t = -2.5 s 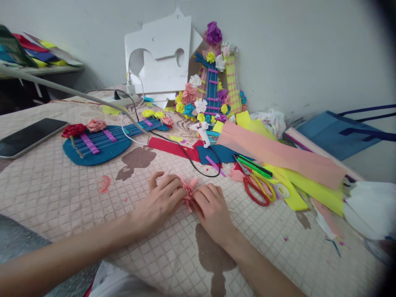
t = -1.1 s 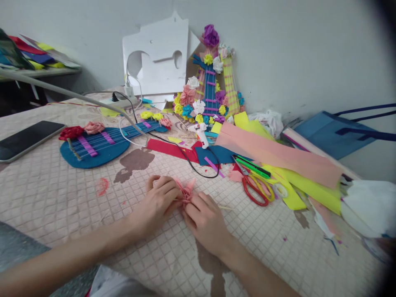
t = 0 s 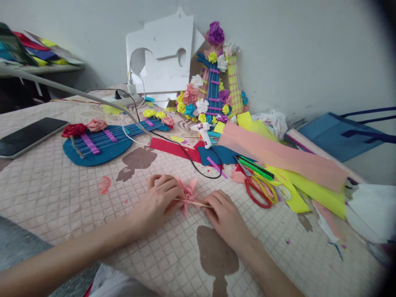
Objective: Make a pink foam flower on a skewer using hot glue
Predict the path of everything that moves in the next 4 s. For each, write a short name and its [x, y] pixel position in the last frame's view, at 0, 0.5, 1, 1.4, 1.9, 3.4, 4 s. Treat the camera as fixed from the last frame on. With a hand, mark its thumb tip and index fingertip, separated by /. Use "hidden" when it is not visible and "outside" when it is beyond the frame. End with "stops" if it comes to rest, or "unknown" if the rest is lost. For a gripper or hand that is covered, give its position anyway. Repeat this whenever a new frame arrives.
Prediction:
wooden skewer: [204, 205] [241, 208] [241, 190] [235, 184] [226, 175] stops
white hot glue gun: [203, 132] [203, 132] [203, 132] [202, 129] [221, 143] [213, 193] [219, 194]
left hand: [183, 200]/[182, 203] [181, 198]/[180, 200] [173, 199]/[174, 203] [175, 201]/[177, 203] [171, 195]/[176, 199] [170, 196]/[176, 206] [174, 190]/[180, 198]
right hand: [205, 207]/[204, 210] [241, 209]/[238, 211] [232, 173]/[231, 171] [199, 139]/[202, 137] [223, 163]/[225, 163] [217, 211]/[222, 216] [222, 217]/[222, 213]

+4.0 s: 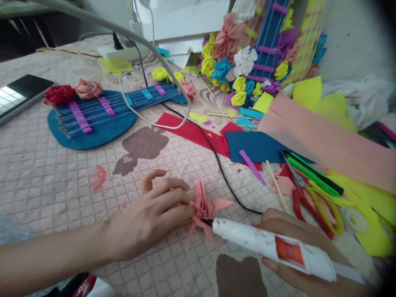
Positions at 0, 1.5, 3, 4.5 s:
white hot glue gun: [275, 247] [235, 103] [232, 98] [235, 100]
left hand: [190, 213]/[197, 217] [194, 212]/[194, 216] [197, 215]/[196, 217] [197, 211]/[199, 205]
right hand: [262, 262]/[260, 251] [228, 113]/[233, 113] [228, 111]/[230, 108] [216, 220]/[218, 194]

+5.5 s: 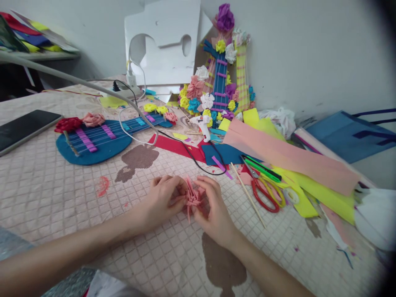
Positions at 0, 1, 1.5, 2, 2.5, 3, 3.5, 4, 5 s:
pink foam flower: [192, 198] [192, 200] [192, 200] [192, 200] [192, 200] [192, 200] [192, 200] [192, 199] [188, 188]
left hand: [184, 199]/[185, 196] [175, 185]/[187, 181] [188, 164]/[194, 163] [184, 161]/[184, 164] [182, 164]/[177, 167] [178, 167]/[179, 168] [180, 170]/[178, 167] [180, 202]/[176, 199] [179, 184]/[178, 180]
right hand: [195, 207]/[194, 182] [192, 180]/[190, 182] [229, 182]/[236, 198] [224, 185]/[218, 183] [223, 166]/[217, 162] [212, 163]/[206, 165] [218, 188]/[211, 183] [213, 191]/[205, 189] [210, 189]/[207, 186]

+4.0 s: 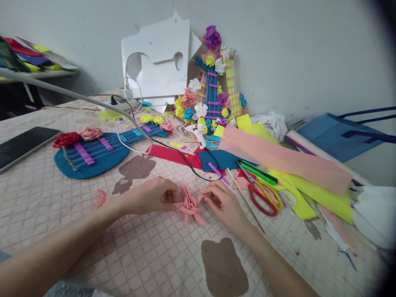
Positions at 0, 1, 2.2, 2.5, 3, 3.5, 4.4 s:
pink foam flower: [190, 207] [186, 197] [185, 191] stops
wooden skewer: [246, 200] [246, 200] [243, 195] [243, 194] [224, 190] [206, 199] [201, 208]
left hand: [178, 211]/[174, 208] [176, 193]/[175, 189] [175, 184]/[174, 184] [173, 180]/[172, 178] [180, 197]/[166, 193] [173, 197]/[172, 199] [173, 202]/[182, 205]
right hand: [210, 198]/[203, 197] [207, 196]/[204, 193] [236, 182]/[236, 182] [240, 185]/[240, 187] [213, 193]/[214, 193] [203, 203]/[201, 207] [201, 208]/[193, 203]

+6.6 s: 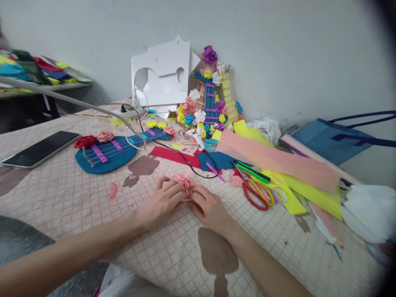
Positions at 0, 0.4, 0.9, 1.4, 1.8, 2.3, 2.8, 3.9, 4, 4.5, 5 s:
wooden skewer: [192, 200] [190, 203] [190, 200] [189, 199] [189, 198] [189, 198] [189, 196] [188, 195] stops
left hand: [184, 200]/[188, 202] [183, 202]/[186, 205] [183, 200]/[184, 204] [185, 199]/[186, 201] [183, 198]/[186, 201] [184, 197]/[187, 198] [183, 196]/[186, 199] [183, 195]/[185, 197] [182, 194]/[185, 196] [180, 193]/[185, 191] [183, 193]/[185, 195]
right hand: [191, 203]/[186, 201] [190, 204]/[187, 203] [193, 203]/[186, 200] [192, 202]/[186, 198] [192, 202]/[186, 199] [191, 200]/[187, 197] [191, 200]/[185, 197] [189, 196]/[185, 194] stops

